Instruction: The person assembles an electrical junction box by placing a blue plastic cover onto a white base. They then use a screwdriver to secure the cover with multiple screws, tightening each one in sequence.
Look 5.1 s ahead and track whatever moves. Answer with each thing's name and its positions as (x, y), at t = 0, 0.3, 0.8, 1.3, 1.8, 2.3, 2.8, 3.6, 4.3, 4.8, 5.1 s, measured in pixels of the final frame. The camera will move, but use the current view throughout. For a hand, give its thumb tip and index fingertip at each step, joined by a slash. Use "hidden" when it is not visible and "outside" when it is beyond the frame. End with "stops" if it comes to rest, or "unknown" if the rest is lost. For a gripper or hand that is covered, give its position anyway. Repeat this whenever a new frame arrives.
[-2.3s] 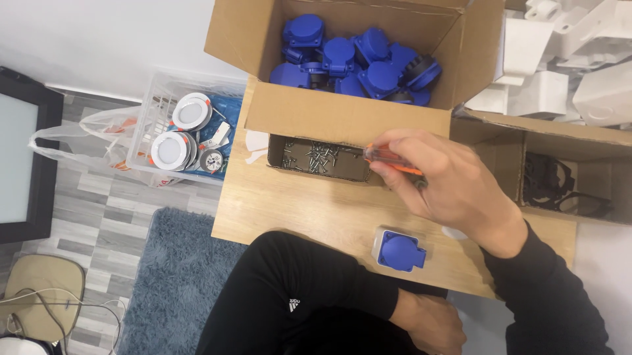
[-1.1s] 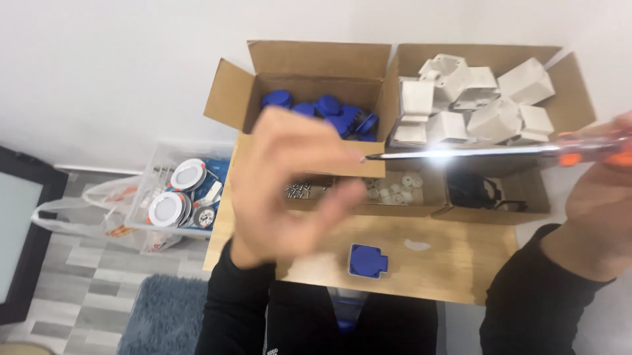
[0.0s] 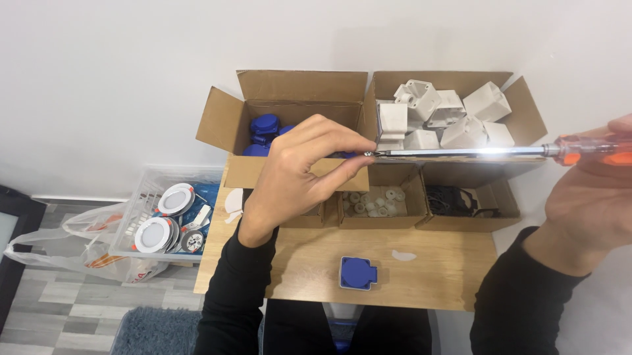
orange-handled screwdriver: (561, 151) (560, 151) (555, 154) (542, 176) (461, 226) (433, 212) (399, 223) (397, 208) (400, 206) (402, 210) (405, 209)
white junction box with blue cover: (357, 273) (357, 273) (357, 273) (357, 273) (363, 279) (359, 266) (359, 258) (364, 255) stops
small silver screw: (369, 154) (373, 151) (371, 150) (374, 199) (399, 253) (389, 231) (372, 239) (383, 230) (385, 225) stops
left hand: (371, 156)/(372, 149) (363, 151)/(377, 142) (358, 148)/(375, 139) (367, 202)/(381, 179) (349, 270)/(376, 283) (359, 261)/(346, 254) (348, 257)/(338, 248) (361, 273)/(386, 252) (373, 261)/(388, 246) (374, 263)/(388, 248) (373, 263)/(377, 250)
right hand: outside/(621, 124) outside/(619, 124) outside/(612, 130) (617, 172)/(581, 150) (491, 224)/(486, 179) (446, 213)/(445, 189) (408, 230)/(398, 213) (375, 217)/(388, 182) (379, 208)/(398, 180) (425, 215)/(403, 183) (390, 211)/(406, 185)

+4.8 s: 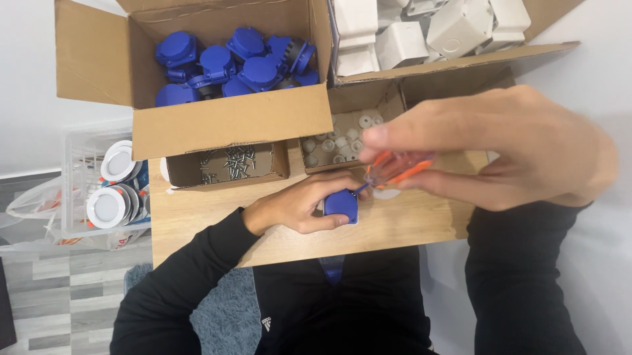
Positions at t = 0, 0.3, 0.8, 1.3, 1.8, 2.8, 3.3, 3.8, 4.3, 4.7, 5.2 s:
orange-handled screwdriver: (375, 176) (380, 168) (382, 176) (381, 171) (388, 180) (390, 173) (390, 178) (388, 174) (384, 177) (385, 179) (376, 182)
left hand: (350, 221)/(366, 198) (349, 220)/(354, 202) (351, 221)/(367, 195) (347, 219)/(362, 197) (348, 221)/(363, 196) (353, 219)/(356, 202) (352, 220)/(361, 201) (351, 219)/(363, 198) (354, 219)/(368, 194) (353, 235)/(362, 198) (357, 231)/(366, 190)
right hand: (409, 175)/(373, 136) (359, 171)/(378, 132) (411, 184)/(376, 147) (371, 206)/(351, 139) (361, 203)/(356, 164) (350, 197)/(362, 144) (390, 193)/(360, 156) (388, 184)/(347, 142) (368, 182)/(373, 161) (403, 180)/(362, 160) (367, 210)/(377, 168)

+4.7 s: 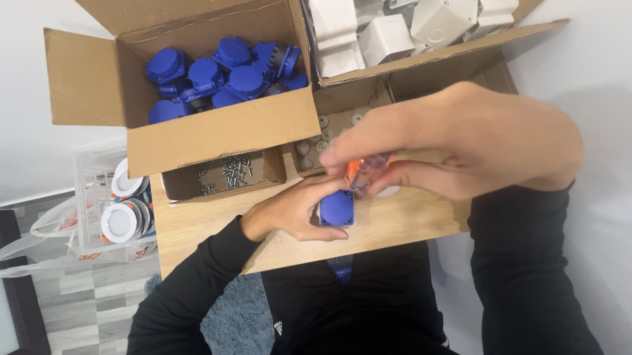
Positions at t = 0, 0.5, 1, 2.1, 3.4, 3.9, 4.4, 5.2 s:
orange-handled screwdriver: (359, 179) (354, 183) (336, 147) (223, 168) (526, 7) outside outside outside
white junction box with blue cover: (337, 208) (335, 210) (341, 209) (348, 209) (310, 248) stops
small silver screw: hidden hidden hidden hidden (250, 74) (165, 82) (221, 70) (216, 75)
left hand: (348, 235)/(354, 197) (351, 231)/(357, 189) (352, 236)/(353, 191) (354, 235)/(360, 192) (225, 104)/(185, 80) (167, 77)/(157, 93) (175, 96)/(158, 107) (174, 96)/(152, 106)
right hand: (380, 179)/(332, 163) (347, 212)/(353, 169) (369, 139)/(346, 113) (239, 180)/(246, 159) outside outside outside outside

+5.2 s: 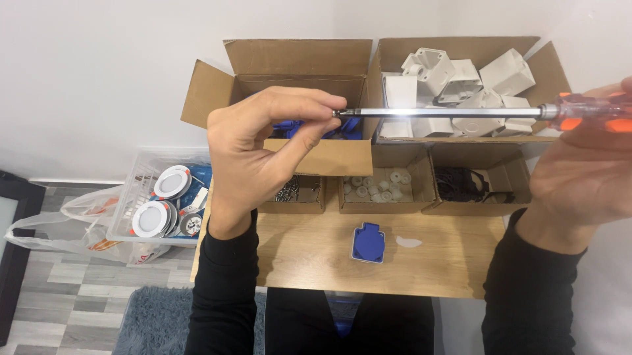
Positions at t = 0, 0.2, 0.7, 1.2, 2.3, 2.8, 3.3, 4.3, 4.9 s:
orange-handled screwdriver: (561, 111) (558, 111) (555, 107) (554, 120) (429, 211) (415, 203) (412, 199) stops
small silver screw: (336, 113) (332, 112) (323, 112) (347, 158) (387, 235) (390, 226) (386, 225) (394, 222) (394, 222)
left hand: (335, 116)/(330, 117) (332, 117)/(323, 116) (325, 118)/(310, 115) (362, 176)/(361, 156) (358, 254)/(366, 240) (376, 271)/(392, 221) (377, 276)/(396, 240) (382, 271)/(392, 245) (381, 272)/(392, 244)
right hand: outside outside/(620, 90) outside/(596, 99) outside/(588, 81) (444, 213)/(427, 197) (434, 208)/(415, 160) (394, 218)/(413, 164) (389, 204)/(403, 163) (405, 203)/(410, 162)

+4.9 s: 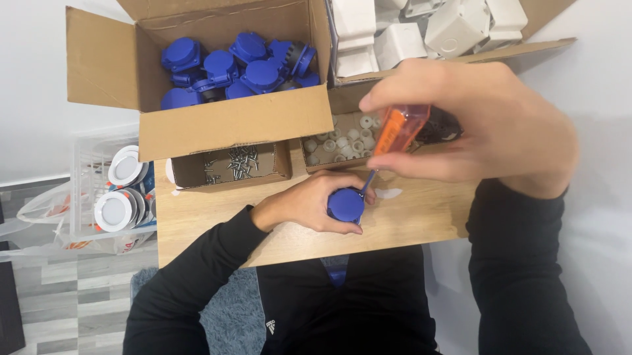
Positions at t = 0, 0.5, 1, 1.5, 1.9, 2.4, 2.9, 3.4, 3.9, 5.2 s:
orange-handled screwdriver: (381, 156) (389, 166) (382, 167) (390, 167) (383, 164) (390, 172) (385, 165) (388, 173) (383, 164) (393, 178)
small silver screw: (361, 194) (363, 193) (365, 193) (367, 193) (365, 194) (364, 194) (366, 195) (369, 194) hidden (378, 196)
right hand: (373, 165)/(370, 111) (419, 159)/(367, 112) (374, 179)/(387, 132) (423, 150)/(371, 115) (377, 182)/(379, 133) (425, 159)/(376, 126) (359, 185)/(377, 133) (420, 162)/(374, 122) (354, 199)/(368, 126) (424, 167)/(375, 139)

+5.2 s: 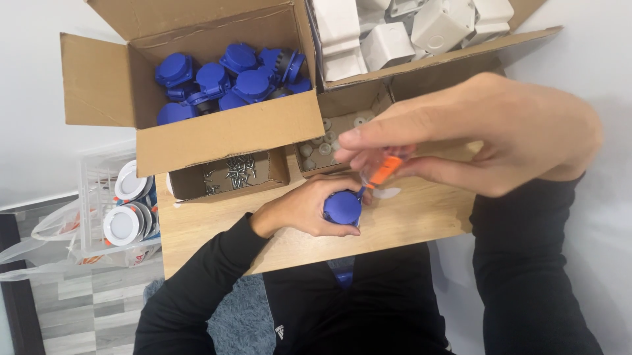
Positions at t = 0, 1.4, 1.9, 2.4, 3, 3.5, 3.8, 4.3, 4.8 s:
orange-handled screwdriver: (371, 178) (413, 133) (232, 175) (230, 167) (273, 149) outside outside outside outside
white junction box with blue cover: (343, 208) (340, 211) (343, 212) (356, 207) (337, 216) stops
small silver screw: hidden hidden hidden hidden (168, 202) (270, 72) (265, 66) (221, 79) (228, 76)
left hand: (361, 237)/(368, 203) (357, 235)/(365, 197) (357, 233)/(365, 197) (367, 223)/(374, 189) (385, 277)/(394, 249) (132, 295)/outside (226, 142)/(137, 91) (176, 102)/(145, 123) (178, 103)/(162, 106)
right hand: (404, 166)/(349, 141) (448, 103)/(430, 92) (254, 186)/(252, 170) (244, 175)/(247, 159) (324, 130)/(344, 94) outside outside outside outside

